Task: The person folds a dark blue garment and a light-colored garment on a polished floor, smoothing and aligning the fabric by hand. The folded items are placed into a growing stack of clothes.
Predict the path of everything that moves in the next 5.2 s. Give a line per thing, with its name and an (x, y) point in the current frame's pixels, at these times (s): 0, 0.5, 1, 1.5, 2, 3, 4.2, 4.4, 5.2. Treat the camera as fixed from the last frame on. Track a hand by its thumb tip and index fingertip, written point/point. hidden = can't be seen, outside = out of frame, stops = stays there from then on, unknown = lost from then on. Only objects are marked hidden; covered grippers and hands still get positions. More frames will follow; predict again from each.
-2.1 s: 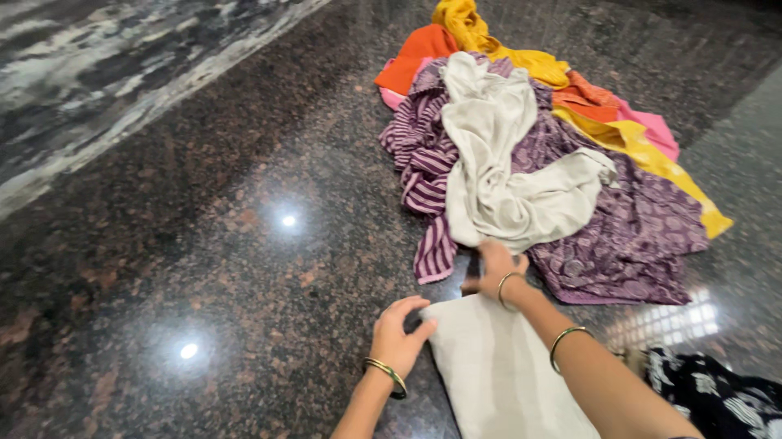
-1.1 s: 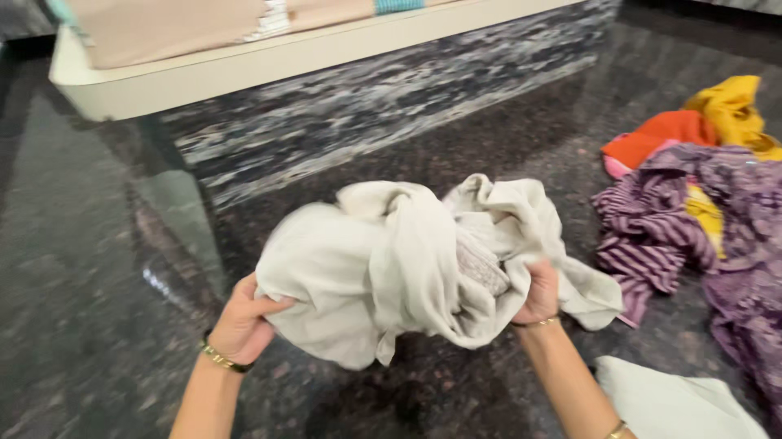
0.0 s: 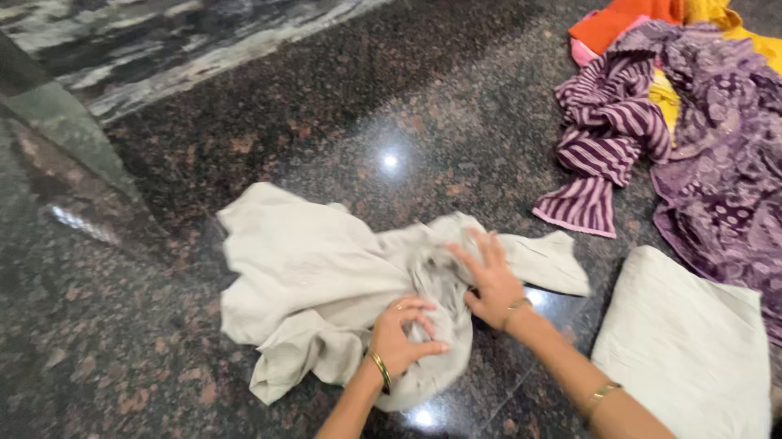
light beige long-sleeved tunic: (367, 293) (366, 262) (194, 284) (256, 355) (249, 332) (338, 326) (301, 417) (296, 408) outside
left hand: (439, 347)/(427, 333) (244, 253)/(255, 230) outside (43, 228)/(180, 212) (51, 282)/(99, 215) (277, 326)/(284, 312) (270, 328)/(262, 326) outside/(241, 422) outside
right hand: (473, 293)/(461, 252) (503, 143)/(525, 161) (349, 199)/(323, 138) (116, 285)/(116, 253) (288, 224)/(285, 225) (435, 232)/(441, 227) (362, 371)/(333, 356) (363, 361)/(325, 340) (100, 354)/(148, 370)

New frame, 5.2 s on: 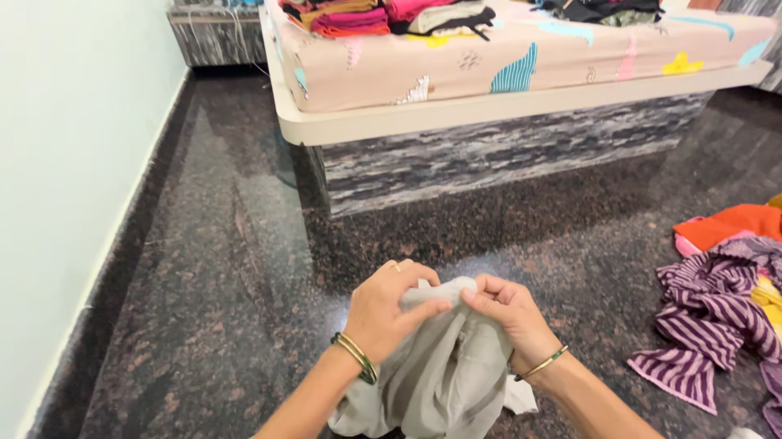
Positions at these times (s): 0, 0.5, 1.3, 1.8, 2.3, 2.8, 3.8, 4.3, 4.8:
light beige long-sleeved tunic: (440, 366) (425, 236) (473, 96) (449, 128) (421, 120) (396, 206) (407, 212) (404, 299) (400, 411)
left hand: (442, 305)/(429, 287) (331, 99)/(317, 93) outside (338, 19)/(328, 46) outside (362, 58)/(365, 45) outside/(269, 1) (265, 152)/(274, 160) (280, 300)/(285, 303)
right hand: (468, 291)/(467, 302) (537, 185)/(545, 162) outside outside (477, 96)/(472, 76) (435, 113)/(427, 125) (570, 213)/(558, 203) (555, 275)/(542, 272) (489, 362)/(485, 357)

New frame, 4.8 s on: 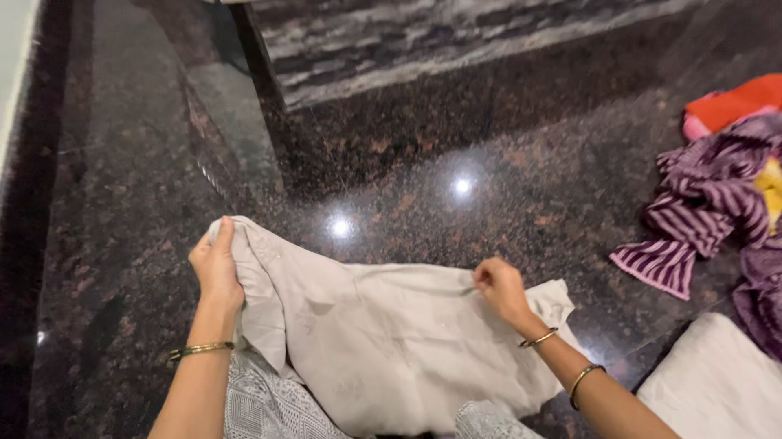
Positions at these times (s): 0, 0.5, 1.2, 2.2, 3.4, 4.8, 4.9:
light beige long-sleeved tunic: (385, 341) (375, 314) (374, 301) (375, 313) (371, 309) (377, 268) (377, 225)
left hand: (228, 222)/(236, 225) (218, 215)/(227, 216) (212, 210)/(223, 211) (183, 258)/(206, 248) (217, 243)/(232, 238) (178, 185)/(186, 182) (144, 126)/(151, 129)
right hand: (482, 282)/(479, 277) (446, 298)/(449, 284) (460, 277)/(463, 268) (457, 299)/(455, 293) (462, 294)/(475, 289) (515, 224)/(522, 217) (573, 172)/(581, 164)

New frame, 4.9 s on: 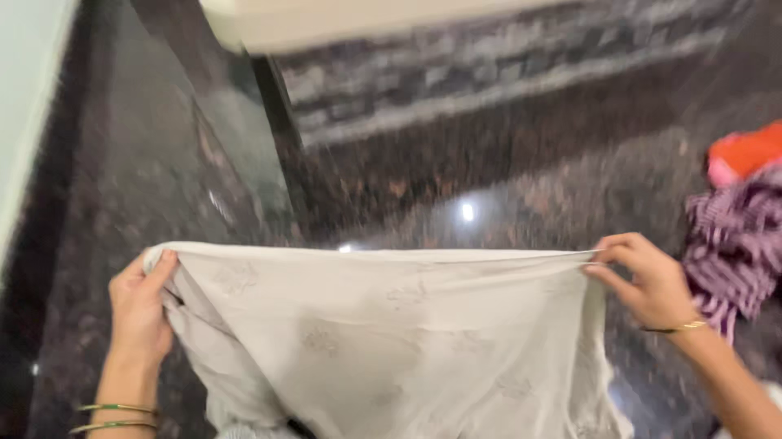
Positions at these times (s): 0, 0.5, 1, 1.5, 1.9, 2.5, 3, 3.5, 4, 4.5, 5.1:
light beige long-sleeved tunic: (397, 341) (412, 272) (393, 304) (397, 351) (340, 254) (385, 224) (354, 128) (369, 196) (367, 284) stops
left hand: (169, 253)/(176, 255) outside (12, 96)/(41, 110) (371, 106)/(380, 119) unknown
right hand: (594, 273)/(601, 264) (728, 222)/(741, 212) (657, 256)/(655, 236) (427, 313)/(393, 224) (582, 208)/(567, 191) (661, 122)/(653, 116) (653, 28)/(638, 31) (563, 223)/(543, 199) (555, 322)/(546, 336) (539, 286)/(553, 287) (476, 312)/(468, 297)

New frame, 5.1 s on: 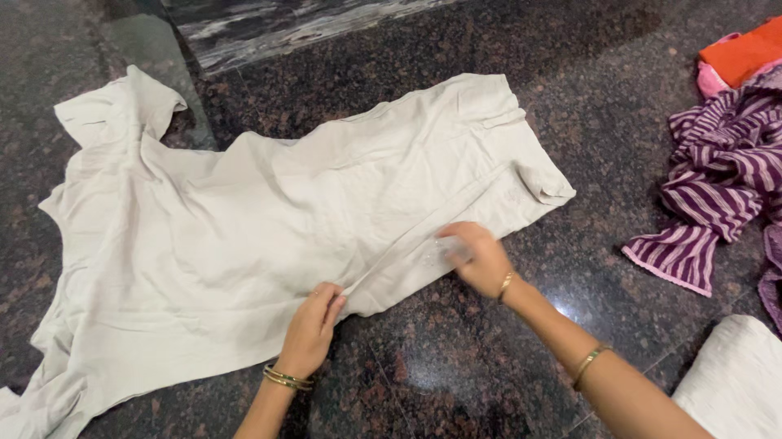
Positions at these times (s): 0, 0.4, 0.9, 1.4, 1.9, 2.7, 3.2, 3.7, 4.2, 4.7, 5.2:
light beige long-sleeved tunic: (312, 232) (319, 228) (314, 226) (312, 232) (324, 235) (338, 226) (343, 224) (343, 231) (344, 229) (325, 224) (373, 236)
left hand: (342, 295)/(339, 294) (354, 297)/(355, 299) (354, 299)/(356, 295) (356, 316)/(358, 312) (379, 361)/(379, 352) (443, 346)/(431, 325) (443, 350)/(434, 337) (422, 353)/(420, 330) (416, 366)/(433, 339) (326, 348)/(342, 328) (260, 311)/(202, 281)
right hand: (449, 254)/(440, 236) (408, 301)/(395, 283) (399, 298)/(374, 271) (505, 266)/(493, 261) (621, 241)/(623, 242) (574, 260)/(590, 263) (606, 252)/(633, 260) (619, 235)/(637, 235) (663, 247)/(687, 243) (668, 248)/(694, 245) (547, 221)/(571, 189)

